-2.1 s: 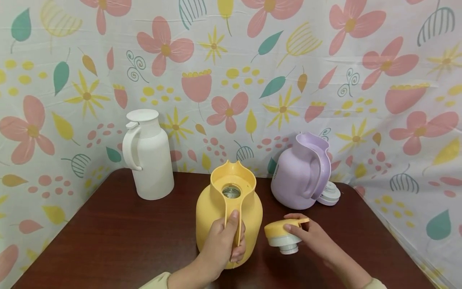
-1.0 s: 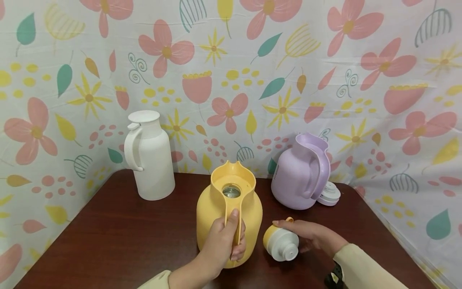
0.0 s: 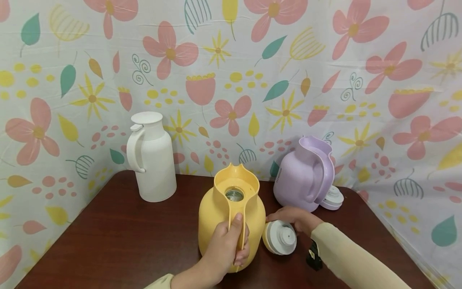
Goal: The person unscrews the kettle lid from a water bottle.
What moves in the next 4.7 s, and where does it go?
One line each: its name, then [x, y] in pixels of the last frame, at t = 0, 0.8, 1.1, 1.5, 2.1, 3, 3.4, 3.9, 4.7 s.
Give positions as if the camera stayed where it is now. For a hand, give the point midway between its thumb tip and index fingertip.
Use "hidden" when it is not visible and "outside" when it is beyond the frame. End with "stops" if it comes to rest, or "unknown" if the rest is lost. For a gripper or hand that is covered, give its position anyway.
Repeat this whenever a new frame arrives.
yellow thermos jug: [232, 216] [233, 217] [233, 217] [233, 218] [234, 218] [233, 208] [229, 196] [226, 186] [222, 174]
yellow and white screw lid: [279, 238] [281, 248] [281, 248] [283, 249] [284, 250] [278, 240] [270, 227] [263, 215] [255, 200]
left hand: [250, 229] [250, 229] [251, 229] [254, 232] [254, 245] [250, 231] [247, 215] [242, 199] [238, 182]
right hand: [276, 221] [277, 225] [279, 225] [290, 217] [292, 243] [286, 236] [279, 224] [272, 213] [265, 197]

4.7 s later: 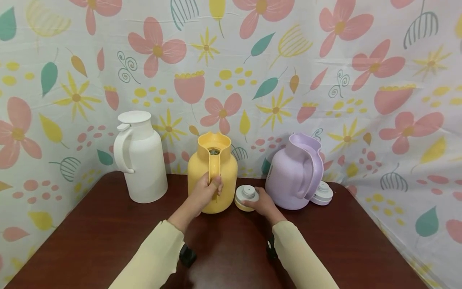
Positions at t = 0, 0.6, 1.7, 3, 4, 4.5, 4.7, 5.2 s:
left hand: [229, 180] [226, 175] [225, 170] [163, 191] [73, 106] [106, 124] [115, 131] [127, 140]
right hand: [257, 194] [256, 190] [256, 187] [240, 224] [174, 118] [171, 123] [166, 137] [159, 148]

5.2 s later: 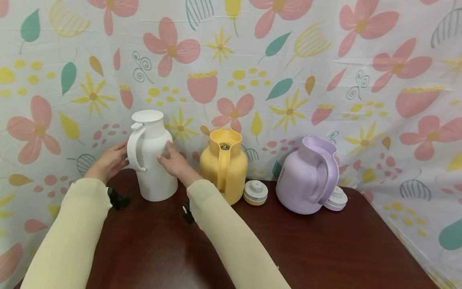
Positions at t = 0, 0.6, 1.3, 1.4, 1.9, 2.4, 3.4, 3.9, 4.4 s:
white thermos jug: [154, 160] [154, 166] [159, 184] [160, 188] [167, 200] [181, 215] [210, 220] [225, 220] [231, 218]
white lid with lever: [147, 116] [147, 121] [153, 135] [154, 138] [161, 149] [176, 161] [212, 166] [230, 166] [237, 165]
left hand: [140, 139] [140, 148] [142, 168] [143, 170] [150, 184] [163, 199] [194, 205] [211, 204] [217, 202]
right hand: [171, 147] [174, 154] [181, 170] [183, 171] [192, 183] [209, 199] [242, 209] [257, 208] [263, 207]

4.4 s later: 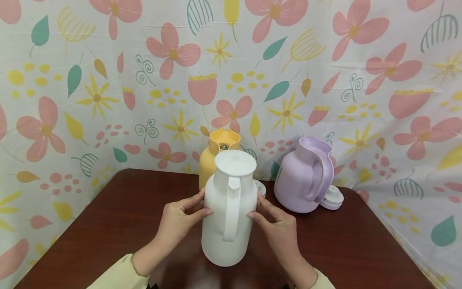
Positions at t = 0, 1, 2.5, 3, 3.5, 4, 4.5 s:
left hand: [216, 199] [250, 205] [247, 210] stops
right hand: [261, 204] [262, 206] [250, 171] [243, 168] [242, 170] [245, 171] [253, 169]

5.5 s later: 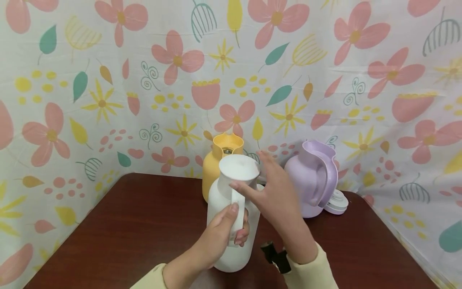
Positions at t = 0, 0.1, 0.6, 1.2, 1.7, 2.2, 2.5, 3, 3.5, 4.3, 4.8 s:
right hand: [253, 167] [251, 167] [248, 167] [249, 167] [249, 167] [249, 167] [251, 156] [249, 160] [242, 166] [247, 166] [250, 155]

